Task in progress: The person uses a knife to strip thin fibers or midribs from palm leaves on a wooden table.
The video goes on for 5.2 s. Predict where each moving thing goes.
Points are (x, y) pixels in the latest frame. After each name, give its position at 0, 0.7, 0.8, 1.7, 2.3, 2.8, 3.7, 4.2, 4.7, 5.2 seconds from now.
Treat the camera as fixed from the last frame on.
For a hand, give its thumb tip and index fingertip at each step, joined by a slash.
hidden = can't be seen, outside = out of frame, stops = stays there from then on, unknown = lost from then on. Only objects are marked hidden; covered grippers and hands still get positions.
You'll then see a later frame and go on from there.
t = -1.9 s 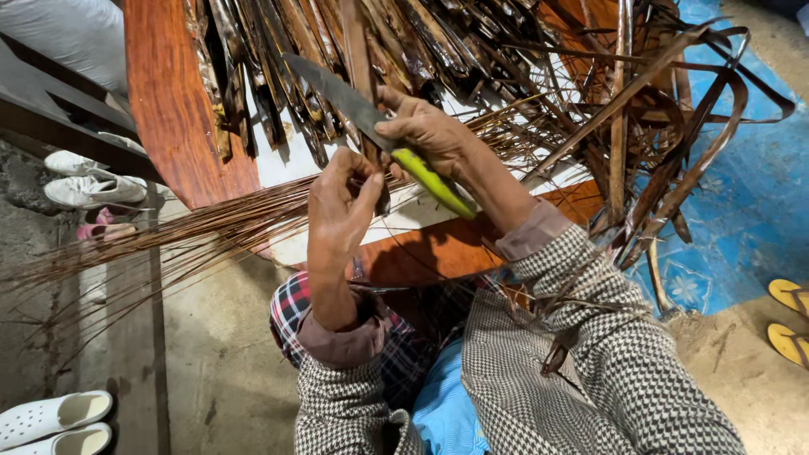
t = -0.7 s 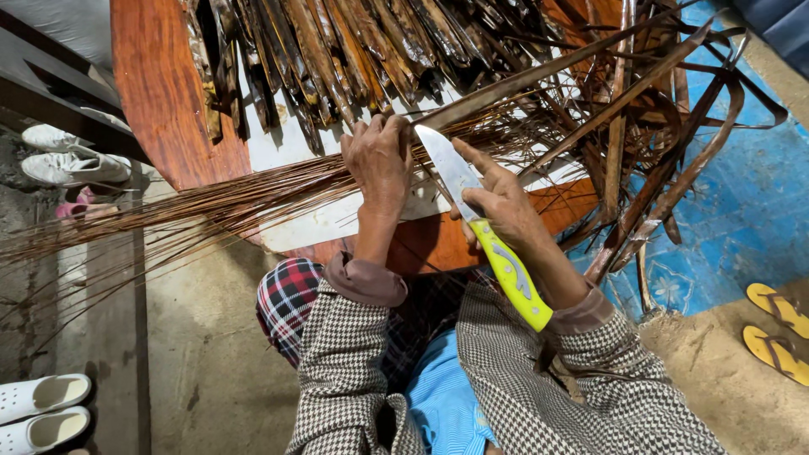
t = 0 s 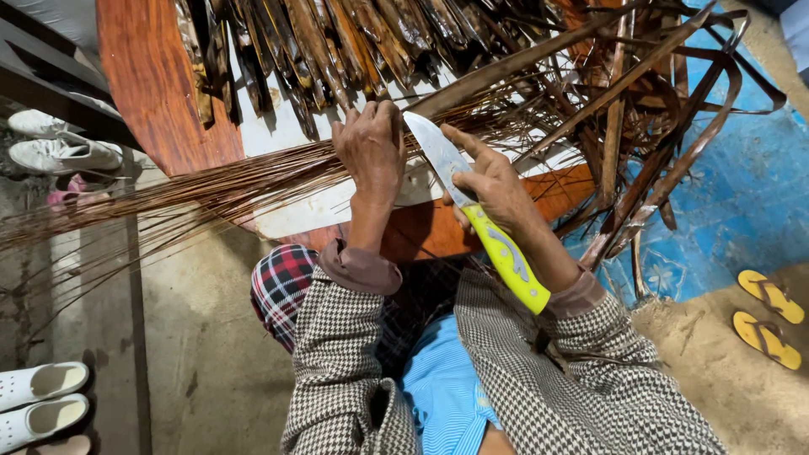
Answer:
knife with yellow-green handle: (470, 207) (459, 188) (459, 185) (494, 160) (499, 153) (480, 166) (535, 129) (477, 175) (493, 185) (479, 164)
long brown palm leaf: (521, 59) (523, 66) (522, 58) (442, 117) (401, 132) (377, 169) (313, 185) (317, 192) (327, 187) (402, 136)
left hand: (397, 117)/(395, 122) (410, 148)/(409, 138) (407, 141)/(408, 134) (400, 123)/(397, 129) (406, 128)/(400, 135) (431, 133)/(433, 115) (396, 144)/(399, 143) (398, 139)/(401, 136) (389, 119)/(395, 119) (413, 140)/(409, 136)
right hand: (457, 181)/(445, 124) (444, 161)/(447, 106) (443, 160)/(444, 105) (481, 136)/(495, 72) (484, 127)/(502, 65) (472, 135)/(490, 73) (532, 100)/(559, 53) (462, 147)/(456, 107) (483, 159)/(472, 129) (467, 135)/(466, 109)

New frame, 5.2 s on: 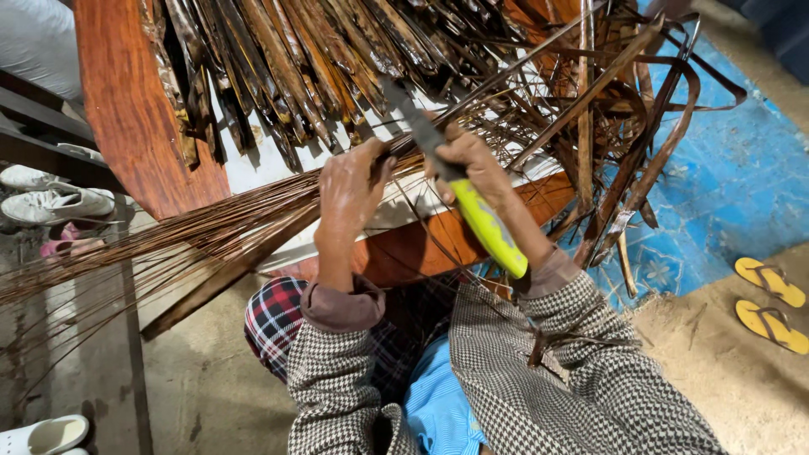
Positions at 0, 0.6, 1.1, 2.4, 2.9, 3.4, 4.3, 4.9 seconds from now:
knife with yellow-green handle: (456, 178) (474, 168) (465, 191) (488, 171) (485, 177) (458, 220) (478, 155) (483, 151)
long brown palm leaf: (379, 158) (340, 150) (134, 56) (314, 114) (281, 170) (302, 204) (315, 189) (310, 194)
left hand: (389, 161)/(385, 157) (360, 130)/(351, 133) outside/(17, 19) (383, 124)/(383, 119) (389, 115)/(388, 118) (381, 133)/(381, 130) (371, 137)/(376, 136) (367, 138)/(372, 139)
right hand: (442, 151)/(439, 127) (462, 143)/(450, 110) (453, 173)/(439, 141) (475, 136)/(485, 144) (477, 142)/(474, 132) (439, 187)/(435, 169) (468, 128)/(472, 119) (474, 122)/(489, 107)

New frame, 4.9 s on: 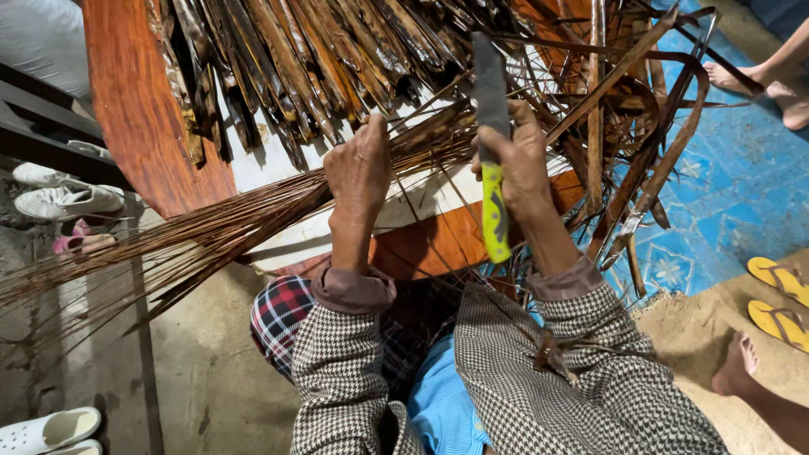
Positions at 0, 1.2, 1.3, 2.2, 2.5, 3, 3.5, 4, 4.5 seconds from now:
knife with yellow-green handle: (492, 152) (449, 142) (454, 139) (535, 94) (484, 179) (604, 33) (488, 169) (477, 180) (456, 193)
long brown palm leaf: (316, 196) (366, 181) (369, 175) (421, 139) (551, 123) (663, 101) (681, 123) hidden hidden
left hand: (374, 138)/(379, 139) (361, 119)/(367, 126) (360, 125)/(366, 133) (362, 171)/(367, 170) (385, 160)/(394, 150) (390, 143)/(393, 129) (389, 159)/(389, 158) (384, 133)/(389, 136) (401, 148)/(402, 149)
right hand: (482, 123)/(497, 107) (441, 149)/(439, 141) (452, 152)/(450, 140) (523, 112)/(526, 105) (465, 158)/(434, 124) (590, 55)/(622, 7) (487, 131)/(481, 123) (466, 147)/(463, 127) (440, 161)/(432, 134)

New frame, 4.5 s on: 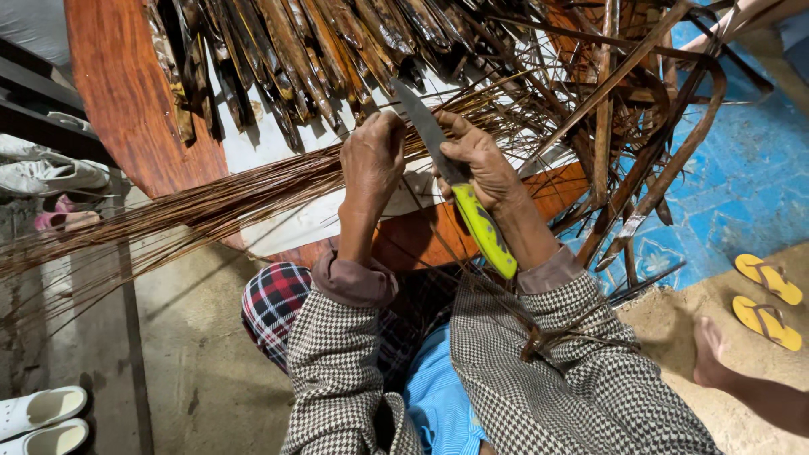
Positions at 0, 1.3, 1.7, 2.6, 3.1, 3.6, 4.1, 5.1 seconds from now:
knife with yellow-green handle: (458, 181) (459, 194) (463, 186) (511, 141) (534, 130) (496, 170) (472, 191) (464, 207)
thin palm midrib: (373, 136) (345, 201) (346, 214) (341, 208) (330, 203) (329, 213) (335, 214) (326, 220)
left hand: (402, 132)/(403, 132) (432, 126)/(428, 140) (435, 139)/(439, 139) (423, 147)/(421, 150) (399, 146)/(402, 153) (404, 134)/(409, 138) (407, 132)/(413, 136) (436, 152)/(441, 162)
right hand: (442, 147)/(435, 118) (444, 166)/(437, 132) (445, 158)/(443, 131) (501, 108)/(503, 90) (524, 93)/(524, 73) (498, 133)/(502, 114) (472, 154)/(477, 123) (449, 181)/(445, 153)

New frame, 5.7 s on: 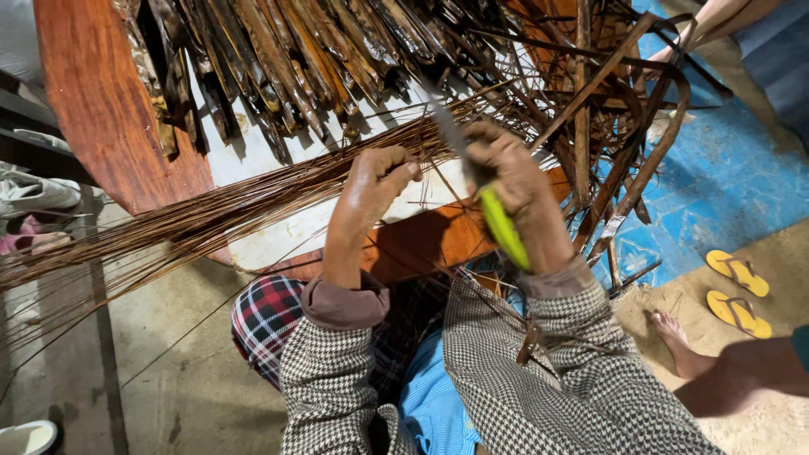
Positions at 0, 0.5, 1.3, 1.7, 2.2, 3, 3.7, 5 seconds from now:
knife with yellow-green handle: (478, 177) (459, 199) (445, 197) (450, 179) (439, 188) (439, 193) (440, 193) (443, 202)
thin palm midrib: (319, 233) (323, 232) (325, 230) (330, 226) (319, 236) (318, 222) (327, 217) (326, 223)
left hand: (415, 171)/(419, 178) (425, 163)/(426, 165) (414, 157)/(417, 148) (421, 143)/(424, 149) (397, 139)/(399, 153) (417, 144)/(418, 142) (422, 144)/(419, 146) (419, 154)/(423, 163)
right hand: (467, 147)/(464, 129) (449, 168)/(450, 140) (431, 167)/(433, 144) (428, 168)/(432, 134) (418, 198)/(430, 142) (419, 198)/(423, 138) (418, 194)/(424, 138) (420, 208)/(423, 148)

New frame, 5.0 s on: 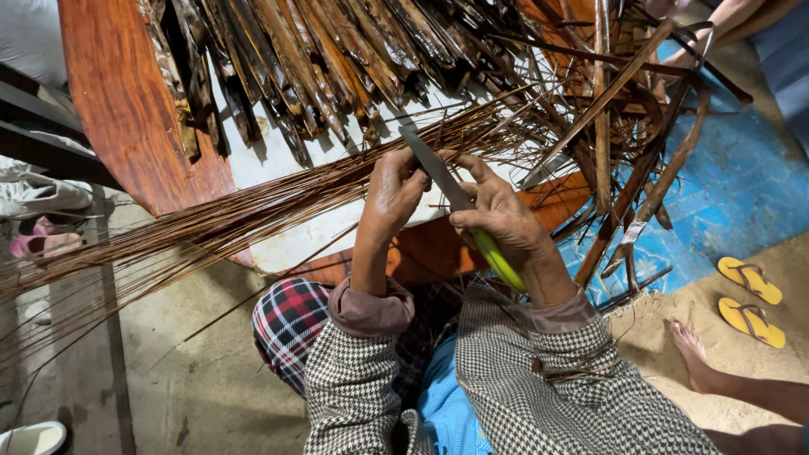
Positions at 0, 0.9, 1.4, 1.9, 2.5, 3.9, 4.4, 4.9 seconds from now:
knife with yellow-green handle: (465, 211) (483, 188) (467, 212) (461, 210) (464, 211) (461, 208) (467, 201) (467, 198)
left hand: (441, 164)/(445, 172) (442, 169)/(444, 176) (457, 157)/(456, 162) (435, 169)/(437, 159) stops
right hand: (443, 217)/(445, 157) (464, 191)/(471, 148) (451, 218)/(454, 160) (455, 209)/(447, 160) (453, 195)/(450, 168) (448, 184)/(463, 153) (457, 178)/(467, 152) (460, 176)/(466, 162)

